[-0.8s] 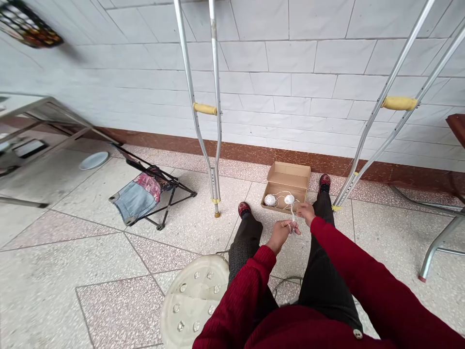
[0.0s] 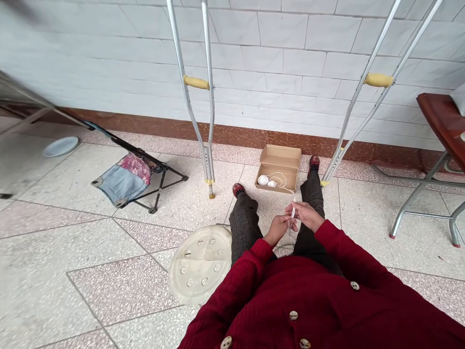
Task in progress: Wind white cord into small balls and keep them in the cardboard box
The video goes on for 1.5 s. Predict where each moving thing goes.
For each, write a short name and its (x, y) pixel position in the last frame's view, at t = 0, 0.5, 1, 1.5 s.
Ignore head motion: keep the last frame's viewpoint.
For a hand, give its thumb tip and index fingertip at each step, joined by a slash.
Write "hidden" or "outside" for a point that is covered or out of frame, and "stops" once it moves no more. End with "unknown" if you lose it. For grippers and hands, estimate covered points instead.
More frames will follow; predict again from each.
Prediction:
loose white cord strands: (293, 213) (294, 212) (297, 219) (289, 204)
left hand: (297, 219)/(297, 226) (288, 232)/(288, 234) (286, 206)/(294, 202) (276, 197)/(279, 199)
right hand: (290, 201)/(289, 208) (295, 189)/(292, 195) (286, 206)/(286, 213) (296, 207)/(295, 214)

